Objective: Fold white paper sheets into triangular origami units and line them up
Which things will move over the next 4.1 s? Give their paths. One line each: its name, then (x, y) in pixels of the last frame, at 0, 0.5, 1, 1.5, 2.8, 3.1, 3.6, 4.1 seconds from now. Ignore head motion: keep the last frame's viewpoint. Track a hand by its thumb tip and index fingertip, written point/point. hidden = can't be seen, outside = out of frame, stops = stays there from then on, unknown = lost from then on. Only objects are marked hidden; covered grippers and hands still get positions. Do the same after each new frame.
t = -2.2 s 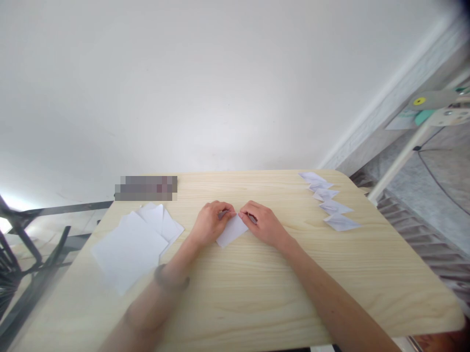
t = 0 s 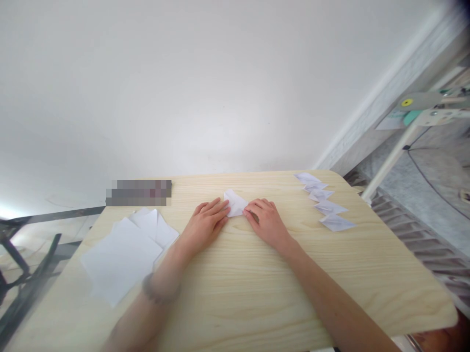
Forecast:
left hand: (226, 220)/(233, 210) (228, 223)/(236, 211) (226, 224)/(239, 214) (227, 224)/(239, 215) (223, 227)/(238, 219) (226, 226)/(239, 220) (225, 226)/(240, 223) (227, 218)/(229, 204)
right hand: (245, 213)/(242, 214) (245, 209)/(246, 211) (244, 210)/(246, 204) (246, 209)/(247, 204) (243, 213)/(246, 200) (244, 215)/(245, 199) (257, 206)/(251, 196) (243, 217)/(244, 203)

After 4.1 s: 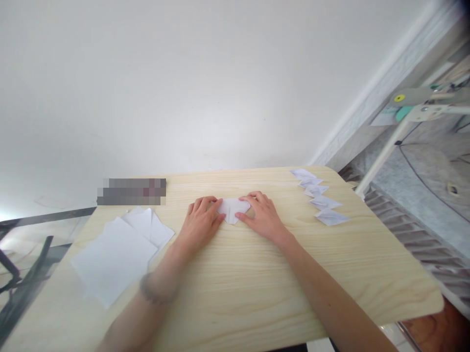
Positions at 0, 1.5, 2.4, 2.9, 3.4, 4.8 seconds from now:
folded white origami paper: (233, 208) (234, 212) (232, 213) (232, 214) stops
left hand: (223, 216)/(225, 202) (227, 218)/(231, 212) (223, 217)/(224, 204) (225, 218)/(222, 203) (230, 217)/(225, 210) (223, 216)/(222, 203)
right hand: (239, 215)/(240, 200) (242, 213)/(242, 217) (241, 218)/(243, 211) (243, 222)/(243, 213) (238, 219)/(240, 211) (245, 218)/(235, 207)

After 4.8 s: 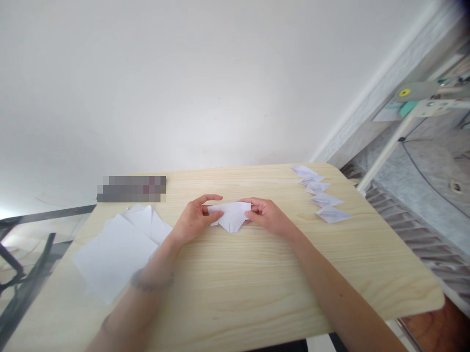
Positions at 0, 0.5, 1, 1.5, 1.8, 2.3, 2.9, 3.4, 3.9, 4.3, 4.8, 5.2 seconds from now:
left hand: (223, 213)/(222, 200) (224, 215)/(223, 198) (220, 218)/(227, 204) (225, 215)/(224, 206) (230, 217)/(228, 201) (223, 215)/(224, 199) (217, 212)/(225, 207) (220, 216)/(228, 212) (222, 214)/(227, 212) (223, 212)/(226, 209) stops
right hand: (245, 215)/(236, 204) (246, 218)/(236, 210) (247, 214)/(237, 210) (242, 214)/(243, 216) (237, 218)/(237, 216) (241, 212)/(240, 213) (250, 210)/(239, 207) (246, 214)/(241, 213) (246, 208)/(246, 213) (246, 206)/(246, 209) (245, 205)/(248, 208) (245, 206)/(247, 204)

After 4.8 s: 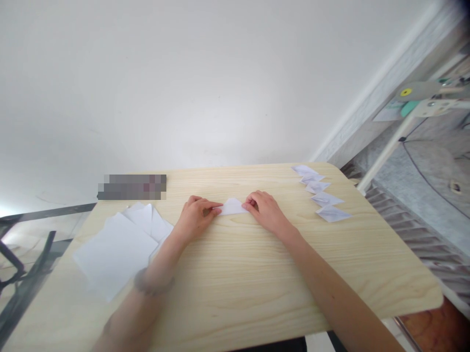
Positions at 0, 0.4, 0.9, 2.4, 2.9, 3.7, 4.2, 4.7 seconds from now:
left hand: (221, 211)/(224, 206) (219, 211)/(226, 205) (219, 214)/(232, 214) (226, 216)/(231, 214) (219, 212)/(221, 213) (225, 208)/(223, 194) (223, 209)/(224, 208) (223, 209)/(227, 207)
right hand: (245, 204)/(248, 207) (245, 205)/(248, 203) (239, 212)/(244, 199) (236, 215)/(232, 214) (248, 207)/(242, 208) (243, 210)/(240, 200) (244, 213)/(245, 208) (242, 208)/(237, 210)

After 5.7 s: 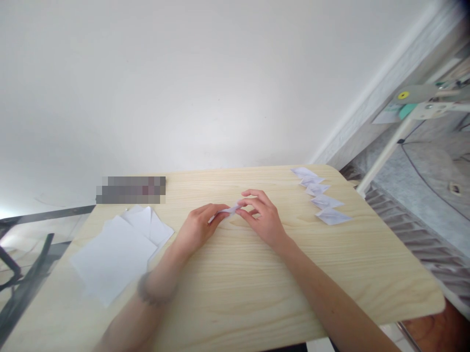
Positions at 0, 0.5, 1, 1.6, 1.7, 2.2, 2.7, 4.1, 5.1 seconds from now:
folded white origami paper: (230, 210) (233, 205) (228, 210) (218, 231) (218, 229) (218, 229) (215, 233) (217, 236) (236, 209)
left hand: (226, 215)/(229, 211) (220, 212)/(230, 207) (227, 213)/(228, 207) (228, 213)/(231, 216) (228, 213)/(231, 217) (228, 213)/(230, 217) (227, 213)/(229, 218) (231, 220)/(231, 224) (225, 211)/(221, 207)
right hand: (242, 211)/(238, 206) (244, 209)/(241, 208) (242, 211)/(239, 205) (238, 220)/(232, 220) (238, 221)/(232, 221) (238, 219)/(233, 214) (238, 222)/(229, 220) (238, 225)/(239, 232) (246, 211)/(244, 206)

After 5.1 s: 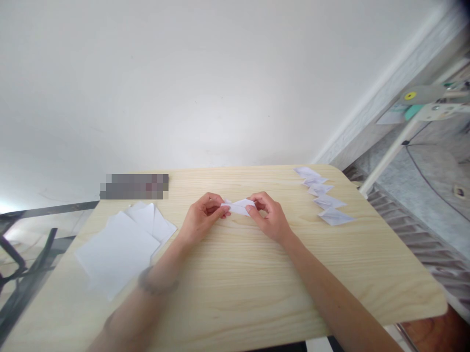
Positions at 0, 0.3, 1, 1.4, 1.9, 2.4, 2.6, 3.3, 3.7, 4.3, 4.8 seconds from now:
left hand: (228, 209)/(224, 205) (228, 210)/(230, 209) (230, 214)/(231, 210) (230, 214)/(231, 211) (229, 212)/(232, 211) (227, 211)/(228, 212) (228, 213)/(230, 213) (230, 216)/(234, 217) (231, 216)/(234, 218) (230, 213)/(231, 215) (229, 210)/(227, 216)
right hand: (249, 209)/(247, 204) (242, 216)/(238, 211) (244, 214)/(238, 210) (243, 215)/(236, 211) (243, 214)/(238, 211) (242, 211)/(240, 210) (243, 212)/(241, 210) (241, 215)/(236, 214) (240, 215)/(238, 213) (241, 213)/(240, 205) (250, 204)/(243, 206)

